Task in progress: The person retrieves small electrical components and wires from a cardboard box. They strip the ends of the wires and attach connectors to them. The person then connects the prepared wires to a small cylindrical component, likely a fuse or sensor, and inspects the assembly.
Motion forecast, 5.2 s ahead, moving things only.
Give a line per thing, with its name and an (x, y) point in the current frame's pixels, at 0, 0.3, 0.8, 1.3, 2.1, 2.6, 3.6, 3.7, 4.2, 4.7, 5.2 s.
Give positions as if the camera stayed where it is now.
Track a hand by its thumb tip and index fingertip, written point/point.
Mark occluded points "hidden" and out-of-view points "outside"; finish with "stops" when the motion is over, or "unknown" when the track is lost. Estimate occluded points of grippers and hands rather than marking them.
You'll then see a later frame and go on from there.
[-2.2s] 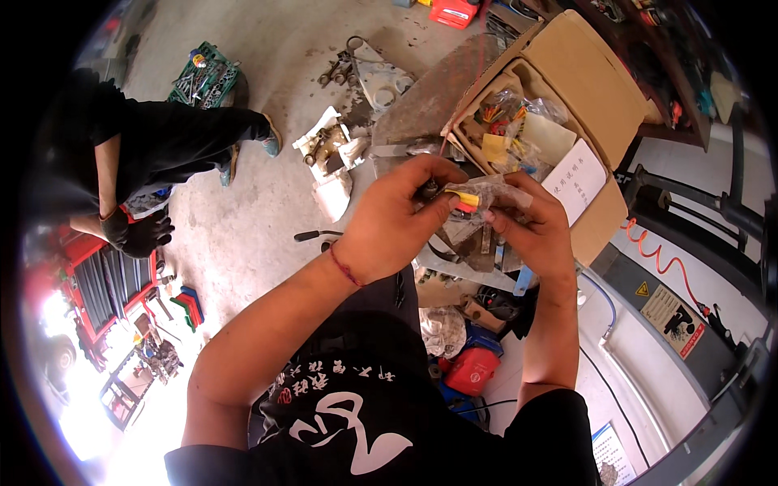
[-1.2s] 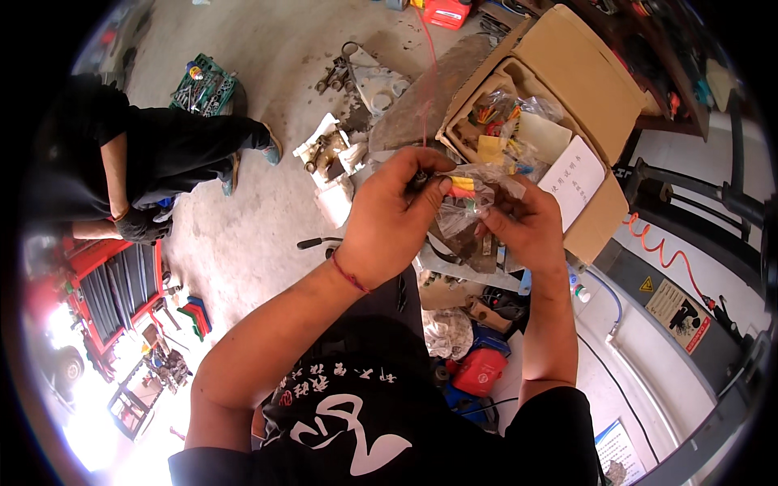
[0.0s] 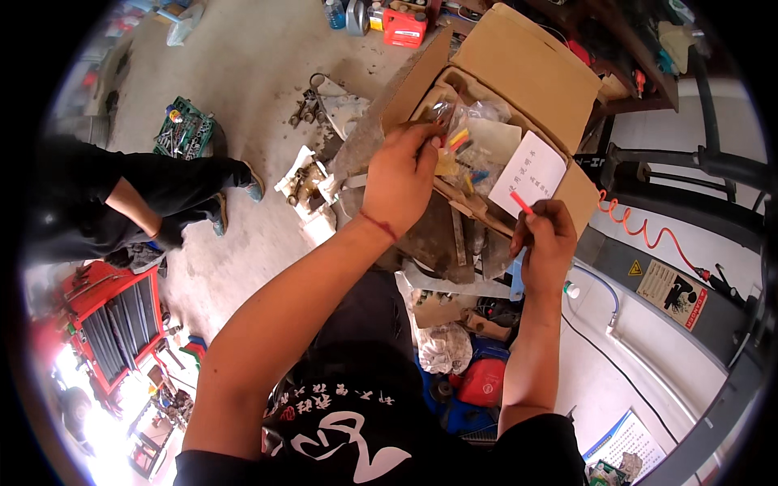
thin red wire with small cylindrical component: hidden hidden (179, 354) (216, 458) outside outside outside outside outside (181, 485) (148, 455)
red heat-shrink tube: (521, 203) (452, 228) (174, 337) (159, 427) outside outside outside outside outside (198, 485) (173, 462)
left hand: (433, 142)/(434, 131) (406, 220)/(421, 203) (200, 382)/(195, 358) (242, 468)/(230, 465) outside outside outside outside outside outside (180, 471)/(175, 460)
right hand: (532, 212)/(532, 212) (474, 236)/(474, 227) (164, 331)/(170, 321) (145, 423)/(156, 426) outside outside outside outside outside (193, 485)/(191, 477) (172, 462)/(171, 456)

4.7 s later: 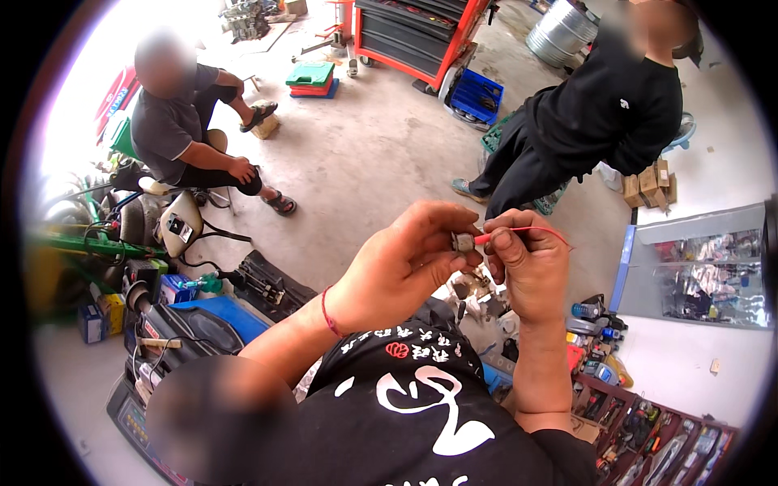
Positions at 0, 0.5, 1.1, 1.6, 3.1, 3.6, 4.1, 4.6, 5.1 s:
thin red wire with small cylindrical component: (537, 228) (587, 208) outside outside hidden (547, 359) (571, 358) (547, 397) (544, 398)
red heat-shrink tube: (484, 238) (518, 200) (411, 30) outside (491, 123) (549, 325) (561, 357) (544, 392) (543, 391)
left hand: (460, 261)/(467, 216) (500, 195)/(500, 186) (386, 28)/(403, 36) outside (490, 115)/(487, 125) (553, 321)/(541, 324) (562, 360)/(553, 358) (547, 396)/(538, 394) (547, 394)/(538, 392)
right hand: (497, 233)/(491, 226) (523, 202)/(515, 194) (416, 27)/(415, 29) outside (443, 163)/(445, 171) (496, 393)/(494, 393) (556, 448)/(557, 448) (553, 436)/(551, 435) (548, 434)/(546, 434)

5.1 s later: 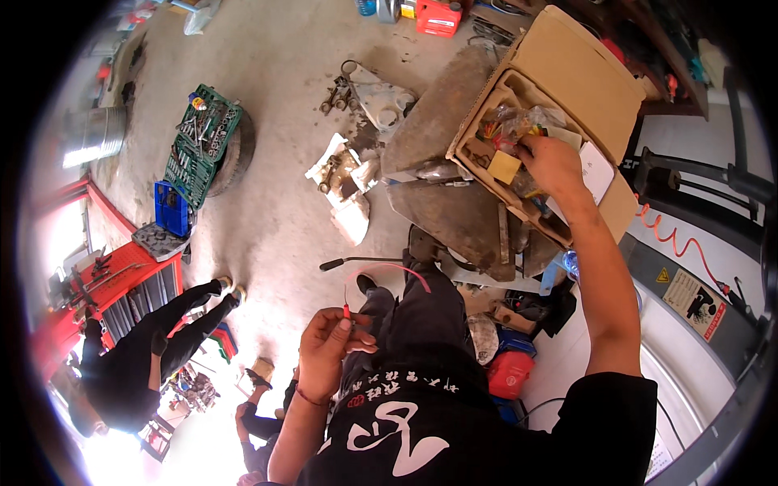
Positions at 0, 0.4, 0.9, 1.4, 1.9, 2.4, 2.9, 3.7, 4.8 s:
clear bag of yellow, red and black heat-shrink tubes: (509, 131) (515, 131) (513, 136) (525, 138) (524, 136) (515, 138) (515, 138) (515, 138) hidden
thin red wire with small cylindrical component: (382, 265) (386, 265) (392, 253) (402, 256) (416, 256) (401, 260) (401, 245) (428, 208) (420, 212)
red heat-shrink tube: (346, 312) (351, 308) (361, 310) (374, 307) (378, 306) (370, 303) (367, 296) (392, 275) (389, 273)
clear bag of blue and yellow small parts: hidden hidden (532, 186) (532, 186) (532, 186) (562, 155) (528, 172) (514, 178) hidden
left hand: (344, 319)/(351, 316) (351, 317)/(355, 313) (362, 318)/(366, 315) (374, 313)/(377, 313) (379, 312)/(382, 312) (372, 311)/(375, 311) (367, 304)/(370, 304) (389, 283)/(395, 286) (388, 278)/(392, 282)
right hand: (520, 152)/(524, 148) (522, 156)/(525, 153) (530, 140)/(528, 130) (548, 165)/(541, 153) (546, 156)/(540, 141) (576, 157)/(581, 148) (560, 182)/(556, 175) (544, 175)/(538, 163) (528, 177)/(518, 163)

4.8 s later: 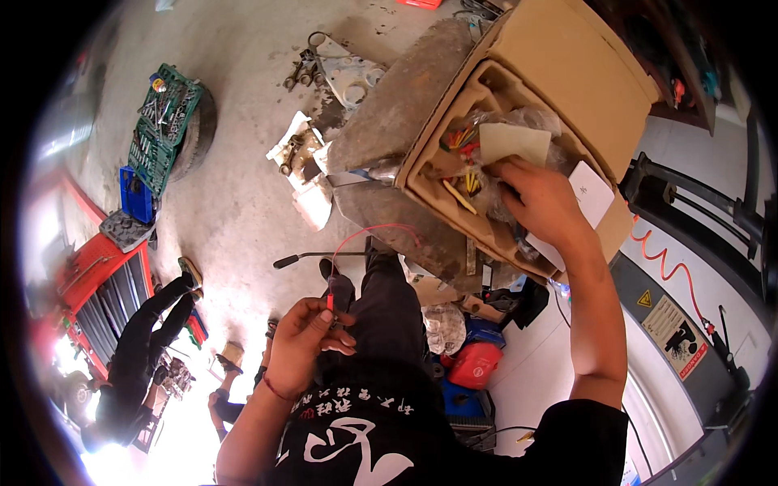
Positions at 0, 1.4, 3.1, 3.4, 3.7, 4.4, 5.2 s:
thin red wire with small cylindrical component: (367, 228) (383, 260) (162, 464) (165, 468) (162, 469) (158, 455) (156, 431)
red heat-shrink tube: (329, 303) (333, 325) (197, 446) (199, 452) (203, 456) (199, 451) (188, 425)
black heat-shrink tube: hidden (543, 208) outside outside outside (122, 453) (114, 424)
left hand: (327, 311)/(334, 311) (330, 337)/(339, 329) (200, 453)/(205, 445) (202, 458)/(206, 450) (208, 462)/(207, 454) (204, 456)/(203, 449) (195, 433)/(197, 428)
right hand: (506, 190)/(495, 172) (543, 228)/(555, 217) outside outside outside (116, 459)/(106, 446) (106, 419)/(106, 424)

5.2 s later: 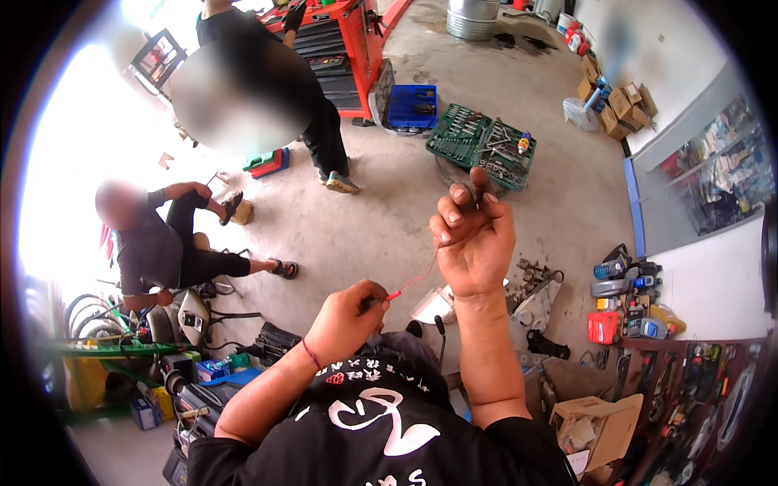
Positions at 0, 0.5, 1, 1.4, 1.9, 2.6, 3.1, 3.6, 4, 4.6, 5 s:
thin red wire with small cylindrical component: (430, 265) (378, 228) (280, 182) (208, 165) (201, 146) (196, 85) (192, 67) (216, 40) (248, 26) (264, 5) (273, 4)
red heat-shrink tube: (394, 295) (354, 263) (281, 213) (211, 182) (210, 158) (200, 108) (194, 86) (211, 57) (243, 44) (268, 19) (272, 20)
black heat-shrink tube: (478, 197) (357, 157) (258, 136) (206, 130) (200, 85) (199, 53) (193, 43) (223, 20) (254, 6) outside outside
left hand: (385, 306)/(383, 304) (348, 276)/(350, 273) (275, 223)/(276, 217) (209, 190)/(208, 188) (207, 165)/(211, 164) (197, 111)/(200, 110) (191, 90)/(192, 88) (209, 60)/(208, 58) (239, 47)/(241, 47) (264, 21)/(266, 22) (267, 22)/(270, 23)
right hand: (496, 192)/(474, 171) (432, 166)/(458, 134) (279, 117)/(285, 118) (203, 137)/(209, 125) (194, 105)/(195, 101) (198, 54)/(197, 59) (193, 41)/(192, 46) (217, 28)/(222, 23) (246, 15)/(251, 10) outside outside

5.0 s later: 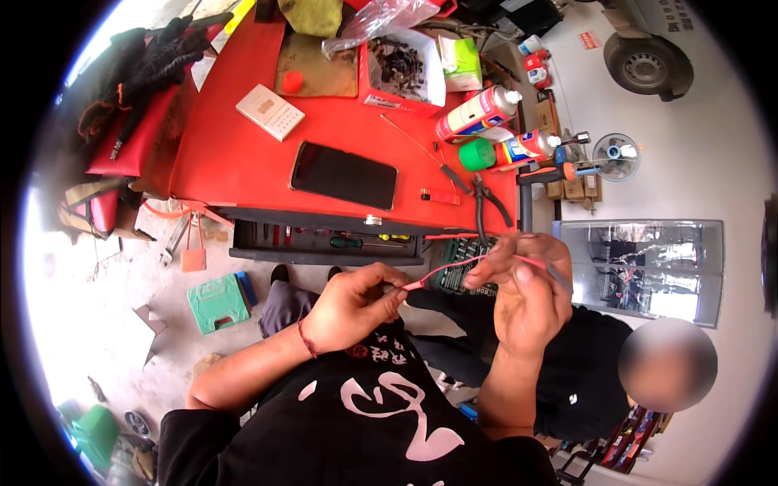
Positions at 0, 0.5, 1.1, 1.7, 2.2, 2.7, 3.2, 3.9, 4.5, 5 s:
thin red wire with small cylindrical component: (462, 261) (501, 282) (528, 265) (526, 247) (535, 264) (545, 256) (530, 253) (596, 227) (585, 231) (569, 228)
red heat-shrink tube: (412, 287) (446, 291) (464, 277) (474, 269) (475, 274) (477, 282) (479, 291) hidden hidden hidden
black heat-shrink tube: (558, 276) (580, 275) (586, 266) (586, 249) (586, 234) (595, 230) (598, 218) (578, 260) (523, 255) (510, 276)
left hand: (400, 297)/(401, 291) (435, 301)/(436, 292) (458, 291)/(455, 282) (473, 281)/(467, 273) (472, 288)/(481, 258) (493, 284)/(483, 286) (479, 259)/(479, 265) (567, 244)/(557, 229) (518, 260)/(512, 248) (527, 250)/(521, 263)
right hand: (526, 264)/(526, 233) (585, 278)/(555, 244) (588, 273)/(588, 239) (604, 249)/(584, 236) (594, 238)/(589, 213) (601, 236)/(603, 209) (607, 224)/(599, 206) (584, 245)/(589, 220) (660, 222)/(644, 197) (632, 190)/(617, 173)

